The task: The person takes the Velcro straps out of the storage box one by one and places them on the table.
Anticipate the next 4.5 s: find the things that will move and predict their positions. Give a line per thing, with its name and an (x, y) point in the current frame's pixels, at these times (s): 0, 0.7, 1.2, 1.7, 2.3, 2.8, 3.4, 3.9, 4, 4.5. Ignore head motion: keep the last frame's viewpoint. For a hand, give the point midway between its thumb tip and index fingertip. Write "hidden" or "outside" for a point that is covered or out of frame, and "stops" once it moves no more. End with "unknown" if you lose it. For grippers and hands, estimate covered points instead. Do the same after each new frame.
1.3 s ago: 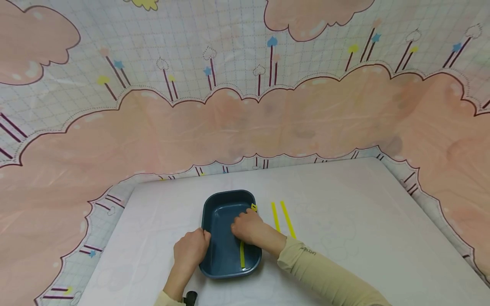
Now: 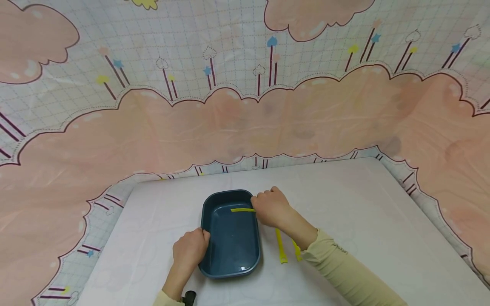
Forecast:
yellow Velcro strap: (254, 211) (274, 216) (286, 216) (297, 218) (304, 222) (305, 224) (305, 226) stops
right hand: (253, 210) (266, 207) (277, 207) (291, 209) (297, 212) (298, 215) (298, 218) stops

